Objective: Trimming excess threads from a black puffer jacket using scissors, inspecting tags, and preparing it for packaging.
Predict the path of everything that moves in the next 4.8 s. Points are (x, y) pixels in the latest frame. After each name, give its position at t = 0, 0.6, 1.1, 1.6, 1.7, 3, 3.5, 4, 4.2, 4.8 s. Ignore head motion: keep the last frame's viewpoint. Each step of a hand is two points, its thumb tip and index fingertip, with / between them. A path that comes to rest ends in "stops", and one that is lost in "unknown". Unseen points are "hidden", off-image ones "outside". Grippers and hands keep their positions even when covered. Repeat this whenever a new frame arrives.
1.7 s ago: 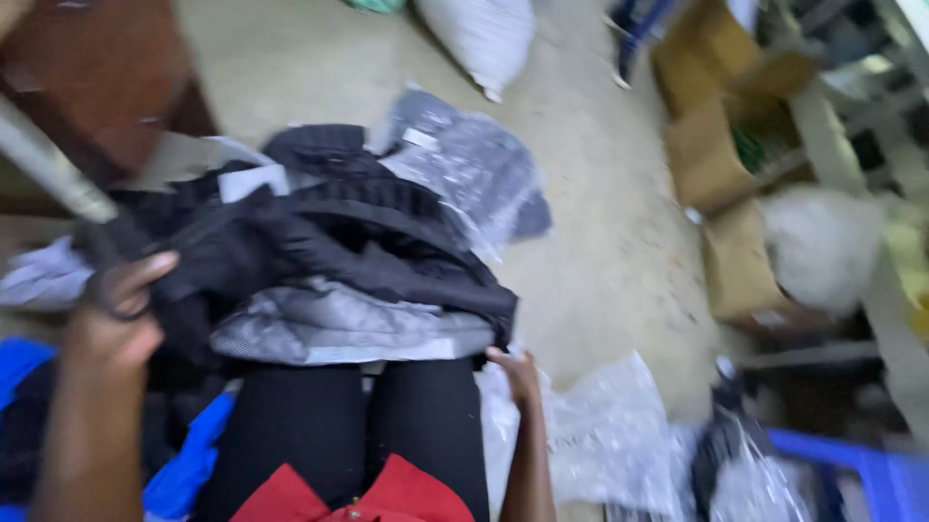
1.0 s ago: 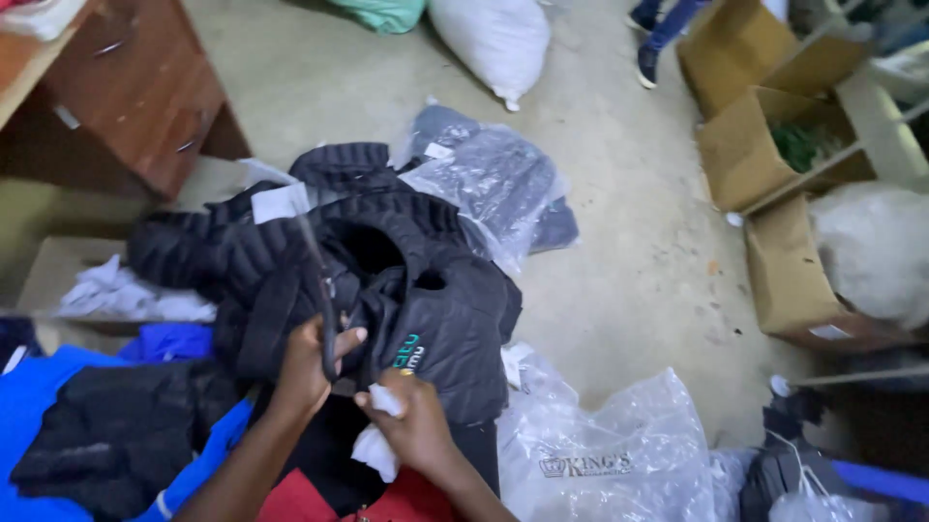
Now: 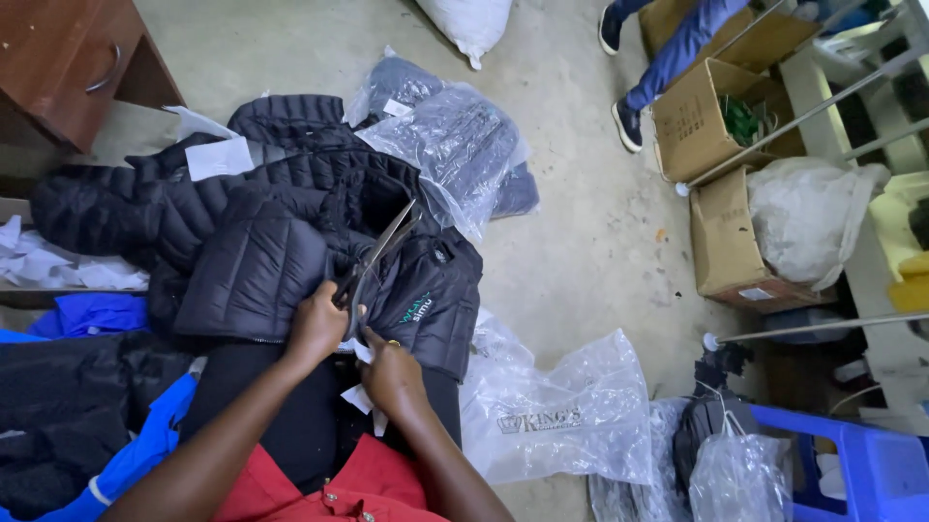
black puffer jacket with green logo: (345, 278) (312, 250) (312, 250) (312, 250) (312, 250) (291, 239) (311, 250) (298, 224) (308, 227) (347, 228)
large black-handled scissors: (369, 264) (365, 311) outside outside outside stops
white backing scrap: (364, 399) (377, 382) (405, 361) (402, 365) (390, 354) hidden hidden hidden hidden hidden
left hand: (348, 302)/(341, 305) (361, 359)/(349, 357) outside outside outside (139, 222)/(144, 233) (156, 258)/(147, 265) (190, 291)/(197, 284) (221, 266)/(165, 249) (197, 249)/(189, 252)
right hand: (361, 364)/(363, 331) (373, 341)/(367, 324) (380, 345)/(371, 344) (420, 316)/(369, 334) (417, 302)/(371, 314) (288, 281)/(293, 243) (316, 264)/(321, 231) (426, 280)/(438, 263) (436, 304)/(452, 289) (498, 301)/(499, 301)

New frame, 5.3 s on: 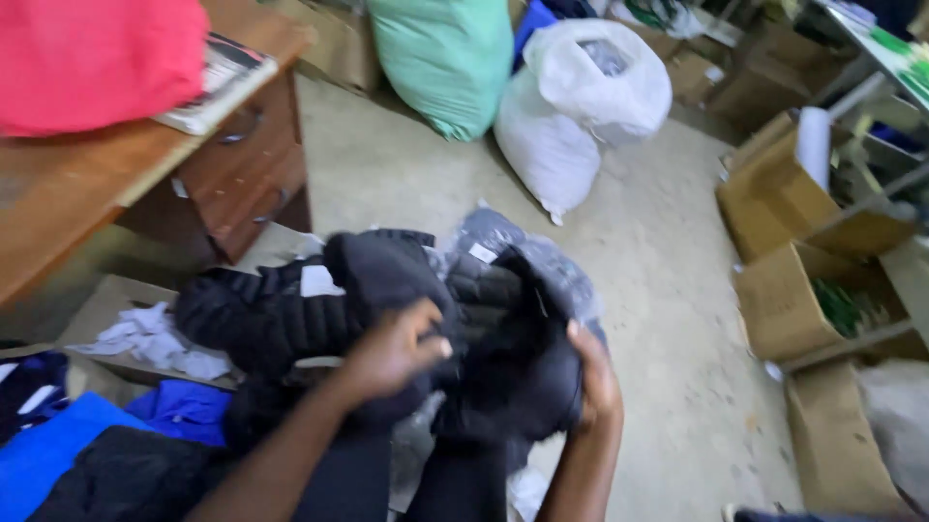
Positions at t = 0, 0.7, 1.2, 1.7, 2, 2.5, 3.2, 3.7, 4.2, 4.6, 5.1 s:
black puffer jacket with green logo: (457, 341) (429, 384) (428, 385) (390, 457) (390, 444) (391, 463) (382, 459) stops
left hand: (437, 351)/(436, 332) outside/(409, 481) (297, 347)/(290, 343) (143, 298)/(170, 283) (424, 500)/(430, 488) outside/(437, 520) outside/(434, 513) outside outside outside outside
right hand: (564, 332)/(545, 322) (451, 516)/(465, 481) (577, 443)/(572, 443) (682, 458)/(679, 427) (440, 512)/(450, 484) outside/(447, 501) outside/(448, 519) outside outside/(445, 517) outside/(440, 517) outside

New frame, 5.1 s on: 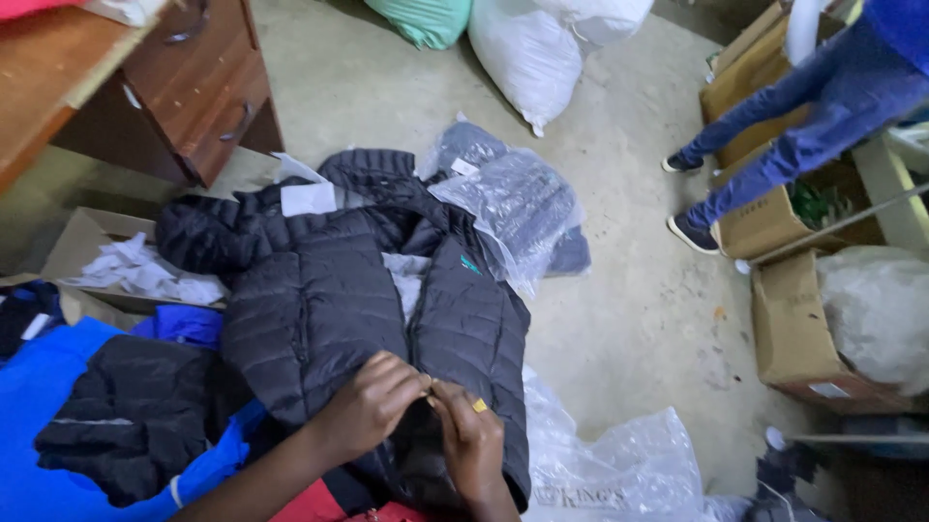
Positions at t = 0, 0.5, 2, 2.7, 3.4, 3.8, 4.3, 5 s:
left hand: (418, 397)/(431, 387) (407, 419)/(424, 410) (424, 418)/(425, 411) (409, 432)/(413, 421) (419, 433)/(433, 427) (422, 406)/(422, 406) (420, 411)/(415, 418) (423, 416)/(422, 411)
right hand: (435, 403)/(436, 385) (437, 411)/(427, 403) (437, 404)/(433, 388) (422, 348)/(427, 339) (461, 416)/(434, 429) (452, 416)/(413, 432) (425, 441)/(421, 463) (420, 442)/(398, 476)

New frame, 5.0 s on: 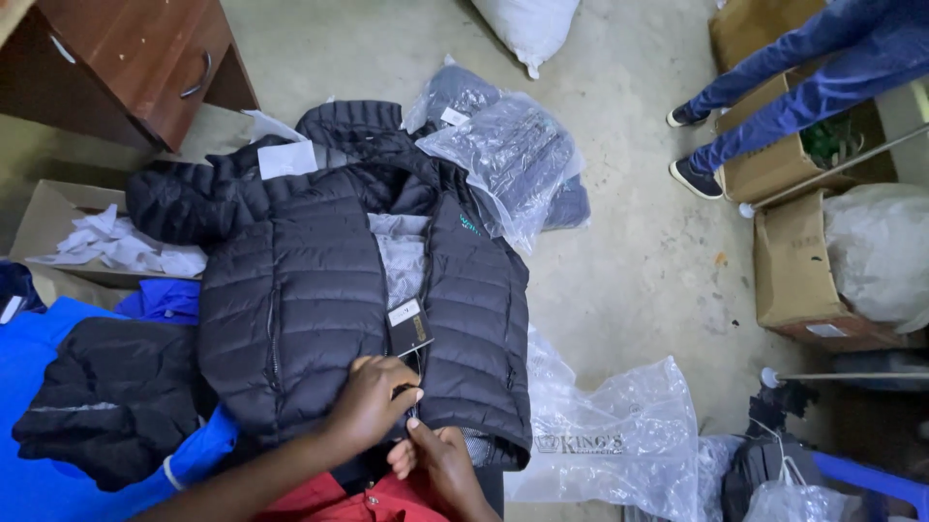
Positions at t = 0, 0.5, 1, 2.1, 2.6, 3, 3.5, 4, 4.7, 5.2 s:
left hand: (417, 396)/(416, 390) (397, 345)/(401, 354) (395, 351)/(407, 384) (409, 399)/(412, 396) (418, 373)/(416, 374) (412, 381)/(411, 381) (419, 386)/(418, 380) (417, 402)/(417, 401) (412, 389)/(415, 379) (402, 377)/(412, 370)
right hand: (416, 421)/(395, 456) (409, 427)/(389, 456) (413, 417)/(394, 452) (414, 412)/(399, 443) (421, 394)/(403, 416) (415, 400)/(398, 427) (421, 402)/(410, 421) (427, 406)/(438, 425) (432, 393)/(433, 401) (427, 397)/(411, 406)

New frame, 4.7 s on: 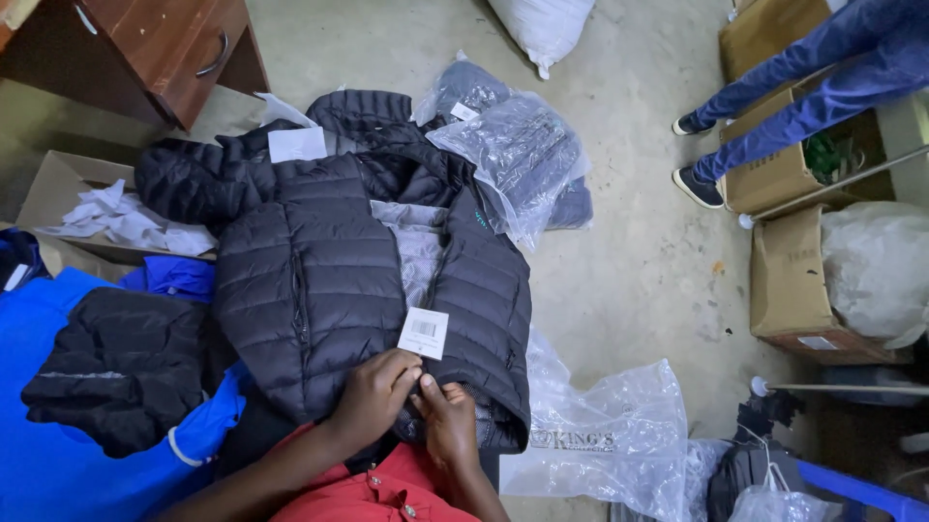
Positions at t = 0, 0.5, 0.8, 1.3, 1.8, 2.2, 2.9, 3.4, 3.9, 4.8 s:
left hand: (412, 375)/(416, 365) (402, 363)/(413, 357) (406, 362)/(399, 360) (402, 371)/(395, 377) (410, 379)/(411, 366) (413, 374)/(417, 368) (408, 367)/(409, 365) (412, 380)/(414, 377) (409, 369)/(409, 365) (406, 395)/(411, 383)
right hand: (431, 381)/(430, 389) (425, 385)/(409, 393) (425, 384)/(411, 394) (416, 389)/(413, 376) (416, 390)/(405, 405) (424, 390)/(431, 418) (424, 387)/(411, 398) (422, 390)/(415, 407) (430, 385)/(421, 396) (415, 383)/(411, 403)

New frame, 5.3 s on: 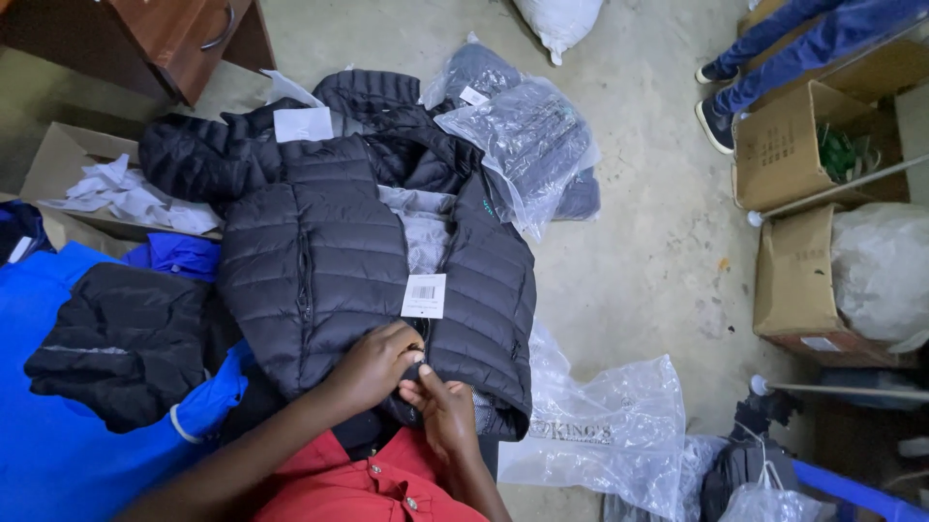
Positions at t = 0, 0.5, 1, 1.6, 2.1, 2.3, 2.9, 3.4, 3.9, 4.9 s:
left hand: (413, 356)/(413, 355) (406, 331)/(412, 332) (403, 319)/(397, 333) (406, 333)/(403, 346) (416, 371)/(425, 346) (422, 382)/(425, 366) (417, 340)/(403, 329) (416, 326)/(419, 332) (423, 320)/(421, 331) (403, 419)/(423, 408)
right hand: (429, 369)/(413, 381) (432, 364)/(423, 351) (422, 348)/(419, 331) (408, 345)/(396, 341) (426, 375)/(423, 371) (435, 387)/(443, 389) (434, 370)/(431, 409) (441, 373)/(425, 396) (432, 375)/(427, 403) (419, 399)/(417, 390)

